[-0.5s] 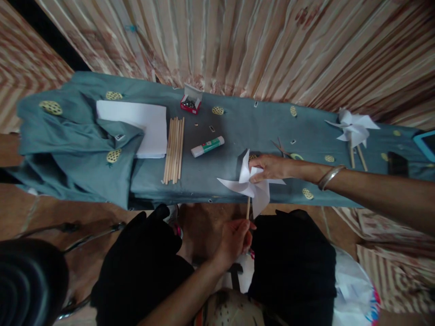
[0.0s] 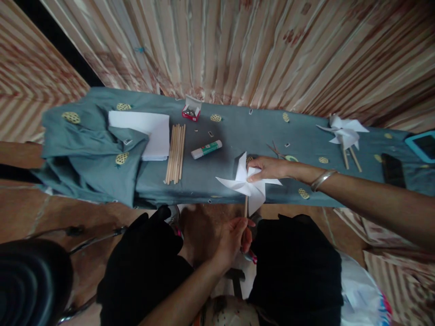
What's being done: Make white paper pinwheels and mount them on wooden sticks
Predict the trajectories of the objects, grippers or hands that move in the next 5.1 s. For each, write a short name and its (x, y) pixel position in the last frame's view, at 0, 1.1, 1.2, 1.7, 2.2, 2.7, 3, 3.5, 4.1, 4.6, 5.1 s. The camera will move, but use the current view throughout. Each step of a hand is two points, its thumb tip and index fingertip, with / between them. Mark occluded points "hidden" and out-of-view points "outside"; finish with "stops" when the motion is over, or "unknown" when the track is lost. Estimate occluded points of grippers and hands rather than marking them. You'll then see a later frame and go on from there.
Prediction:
white paper pinwheel on wooden stick: (247, 184) (261, 151) (262, 146) (258, 135) (255, 133) (253, 132) (251, 131) (252, 124) (258, 127) (259, 128) (257, 150)
left hand: (249, 216)/(254, 226) (265, 188)/(263, 196) (268, 182)/(267, 191) (260, 167)/(259, 178) (255, 163)/(254, 174) (252, 162)/(250, 170) (250, 161)/(247, 171) (251, 157)/(250, 168) (256, 161)/(252, 176) (259, 166)/(253, 173) (261, 185)/(255, 193)
right hand: (247, 183)/(250, 180) (300, 154)/(297, 147) (300, 155)/(295, 149) (295, 155)/(287, 155) (287, 150)/(286, 142) (284, 150)/(280, 145) (283, 151)/(279, 145) (274, 153)/(268, 154) (250, 158)/(246, 165) (253, 156)/(248, 164) (283, 160)/(275, 163)

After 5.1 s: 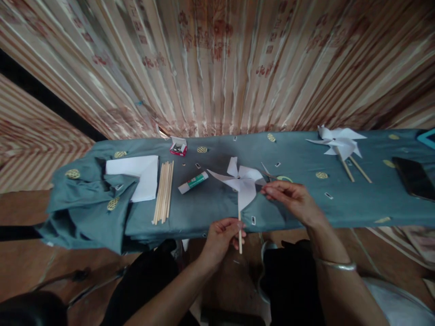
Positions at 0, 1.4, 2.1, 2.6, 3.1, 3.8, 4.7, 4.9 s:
white paper pinwheel on wooden stick: (240, 181) (242, 198) (241, 198) (241, 197) (243, 196) (242, 167) (234, 156) (234, 157)
left hand: (246, 222)/(245, 228) (247, 238)/(250, 247) (247, 237)/(249, 249) (246, 236)/(249, 250) (247, 237)/(249, 247) (244, 210)/(246, 219) (240, 198)/(242, 204) (240, 199)/(242, 206)
right hand: (266, 191)/(262, 191) (244, 195)/(246, 187) (245, 195)/(244, 188) (243, 196)/(246, 189) (241, 190)/(248, 187) (270, 166)/(267, 156) (248, 177)/(250, 189) (239, 186)/(243, 197)

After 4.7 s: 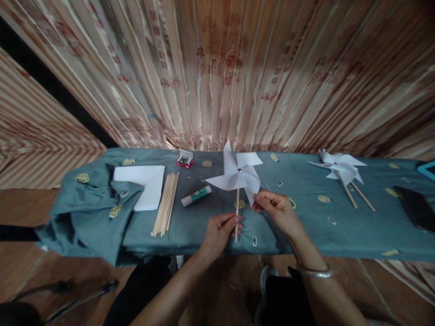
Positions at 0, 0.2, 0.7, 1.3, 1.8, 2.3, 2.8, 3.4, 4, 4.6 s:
white paper pinwheel on wooden stick: (239, 173) (240, 174) (249, 181) (245, 178) (243, 177) (243, 177) (245, 178) (245, 178) (242, 176) (248, 179)
left hand: (244, 216)/(245, 222) (244, 217)/(245, 224) (249, 225)/(249, 232) (245, 222)/(245, 228) (245, 221)/(245, 227) (245, 221)/(246, 227) (246, 223)/(245, 228) (246, 223)/(245, 227) (243, 221)/(244, 225) (246, 224)/(245, 228)
right hand: (253, 196)/(254, 207) (243, 204)/(246, 215) (286, 180)/(289, 170) (272, 189)/(272, 185) (264, 193)/(265, 202) (250, 204)/(249, 211) (288, 191)/(284, 196) (273, 192)/(274, 194) (247, 205)/(248, 210) (286, 182)/(286, 177)

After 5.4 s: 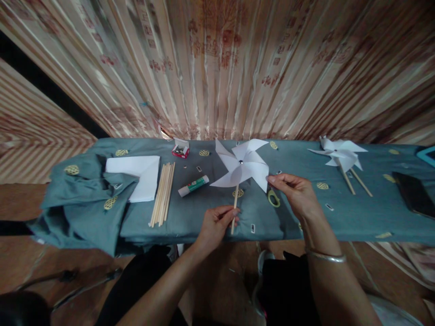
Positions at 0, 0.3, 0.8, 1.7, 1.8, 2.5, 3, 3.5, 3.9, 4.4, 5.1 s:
right hand: (268, 180)/(269, 183) (260, 184)/(262, 189) (247, 193)/(248, 197) (270, 177)/(269, 176) (269, 177)/(269, 179) (257, 185)/(258, 189) (250, 187)/(252, 193) (277, 175)/(273, 177) (273, 176)/(273, 170) (267, 179)/(269, 180) (255, 190)/(256, 192)

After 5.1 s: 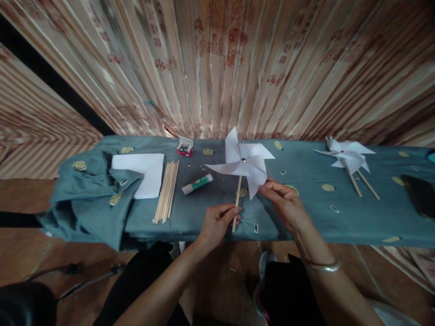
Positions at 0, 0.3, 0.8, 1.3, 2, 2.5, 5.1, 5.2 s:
white paper pinwheel on wooden stick: (243, 163) (244, 163) (244, 162) (242, 160) (253, 158) (289, 147) (341, 154) (341, 154)
left hand: (244, 208)/(243, 211) (245, 208)/(243, 210) (245, 207)/(245, 211) (246, 206)/(247, 210) (251, 214)/(248, 209) (246, 214)/(244, 223) (249, 275)/(251, 281) (247, 278)/(249, 284)
right hand: (260, 188)/(261, 191) (256, 190)/(257, 195) (242, 196)/(244, 201) (237, 199)/(239, 201) (249, 199)/(249, 201) (287, 181)/(285, 183) (163, 207)/(166, 210) (165, 201)/(163, 200)

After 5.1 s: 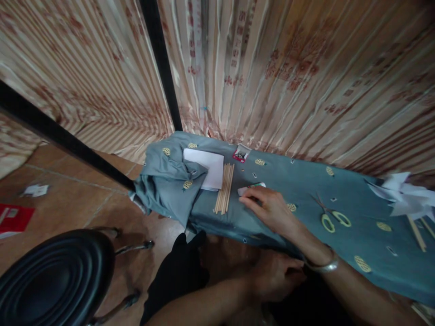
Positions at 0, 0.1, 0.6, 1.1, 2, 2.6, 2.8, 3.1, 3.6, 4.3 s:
square white paper sheet: (211, 168) (211, 168) (209, 168) (216, 170) (286, 205) (290, 208) (289, 210) (288, 200) (293, 214) (286, 213)
left hand: (305, 281)/(305, 288) (303, 283)/(303, 289) (302, 291)/(306, 290) (299, 281)/(302, 286) (284, 239)/(292, 227) (293, 235)/(294, 235) (295, 234)/(297, 229) (288, 233)/(300, 218) (292, 252)/(303, 236) (284, 248)/(289, 225)
right hand: (241, 198)/(240, 202) (234, 194)/(229, 193) (223, 188)/(219, 187) (234, 183)/(227, 182) (306, 240)/(297, 232) (306, 240)/(303, 228) (310, 235)/(305, 231) (303, 209)/(297, 210) (308, 216)/(301, 217) (301, 210)/(299, 213)

